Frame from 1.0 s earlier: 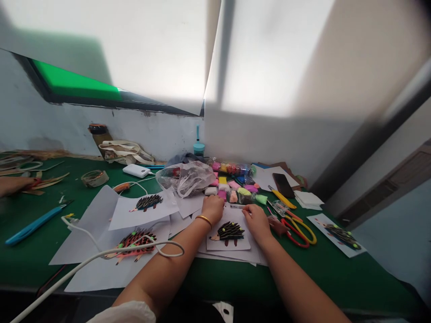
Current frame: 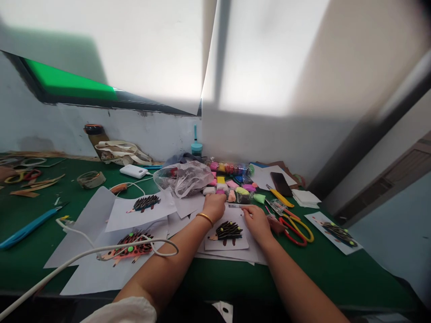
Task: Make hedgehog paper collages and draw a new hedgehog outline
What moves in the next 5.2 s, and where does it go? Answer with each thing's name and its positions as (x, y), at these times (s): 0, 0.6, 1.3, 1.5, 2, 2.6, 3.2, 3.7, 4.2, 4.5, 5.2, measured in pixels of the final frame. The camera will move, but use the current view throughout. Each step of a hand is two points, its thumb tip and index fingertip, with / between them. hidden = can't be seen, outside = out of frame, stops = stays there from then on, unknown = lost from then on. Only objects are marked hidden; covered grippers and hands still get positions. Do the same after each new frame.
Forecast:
black hedgehog collage card: (227, 231) (227, 231) (227, 231) (227, 231) (227, 231) (229, 232) (276, 262) (305, 267) (367, 276) stops
left hand: (223, 203)/(225, 203) (223, 207)/(220, 207) (217, 208)/(219, 209) (208, 221)/(210, 218) (207, 223)/(210, 223) (209, 222)/(211, 222) (213, 220)/(213, 221) (213, 218)/(213, 221) (218, 227)/(218, 221) (223, 240)/(226, 225) (211, 219)/(209, 213)
right hand: (245, 210)/(241, 210) (245, 212)/(240, 212) (251, 228)/(244, 224) (249, 227)/(244, 226) (249, 226)/(244, 224) (243, 221)/(242, 223) (288, 247)/(288, 252) unknown

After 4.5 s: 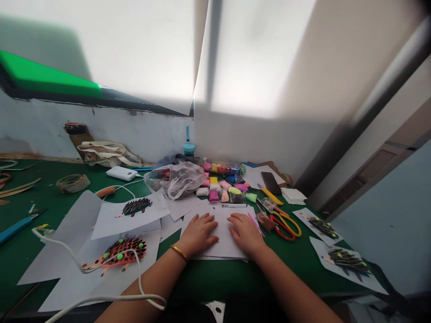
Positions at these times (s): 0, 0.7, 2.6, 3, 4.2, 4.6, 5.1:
large blank white paper sheet: (222, 233) (222, 233) (211, 226) (203, 238) (213, 238) (213, 243) (224, 256)
small white paper card: (181, 207) (181, 207) (181, 207) (181, 207) (190, 203) (210, 213) (222, 230)
left hand: (217, 241)/(220, 225) (205, 221)/(203, 214) (202, 212)/(203, 208) (192, 223)/(196, 213) (181, 211)/(185, 212) (199, 220)/(206, 219) (215, 256)/(222, 244)
right hand: (233, 227)/(228, 219) (236, 227)/(233, 212) (236, 218)/(236, 220) (241, 214)/(237, 214) (222, 242)/(218, 230) (225, 247)/(216, 232) (245, 246)/(238, 230)

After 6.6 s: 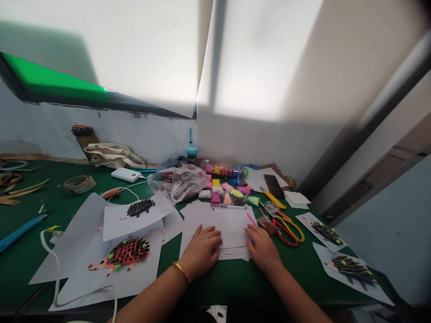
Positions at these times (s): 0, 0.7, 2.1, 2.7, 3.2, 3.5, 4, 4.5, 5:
left hand: (219, 250)/(224, 246) (218, 251)/(225, 246) (219, 257)/(223, 247) (220, 252)/(224, 240) (220, 254)/(224, 241) (220, 254)/(224, 242) (220, 251)/(221, 244) (222, 256)/(225, 244) (218, 241)/(220, 233)
right hand: (250, 237)/(245, 229) (245, 208)/(244, 208) (244, 228)/(239, 223) (246, 230)/(241, 224) (247, 231)/(241, 224) (247, 231)/(241, 224) (244, 231)/(241, 226) (245, 211)/(244, 211) (247, 211)/(246, 210)

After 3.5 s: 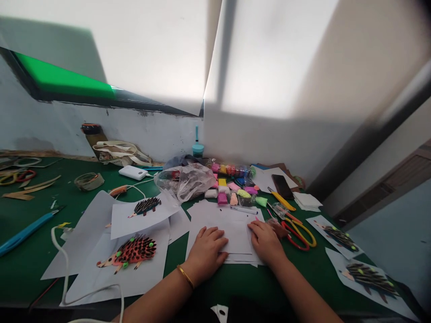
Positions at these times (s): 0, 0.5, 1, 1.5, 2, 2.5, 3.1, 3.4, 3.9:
white marker pen with blue end: (244, 210) (244, 210) (244, 210) (245, 212) (247, 246) (275, 236) (263, 229) (248, 230) (236, 238)
left hand: (227, 255)/(230, 243) (226, 253)/(227, 246) (228, 258)/(232, 246) (224, 242)/(226, 234) (232, 249)/(230, 248) (224, 238)/(216, 243) (216, 232)/(216, 234) stops
right hand: (254, 233)/(248, 226) (251, 232)/(247, 227) (251, 212)/(251, 212) (254, 212)/(252, 211) (246, 242)/(241, 238) (265, 221)/(266, 234) (257, 221)/(254, 218) (246, 225)/(245, 222) (232, 232)/(231, 232)

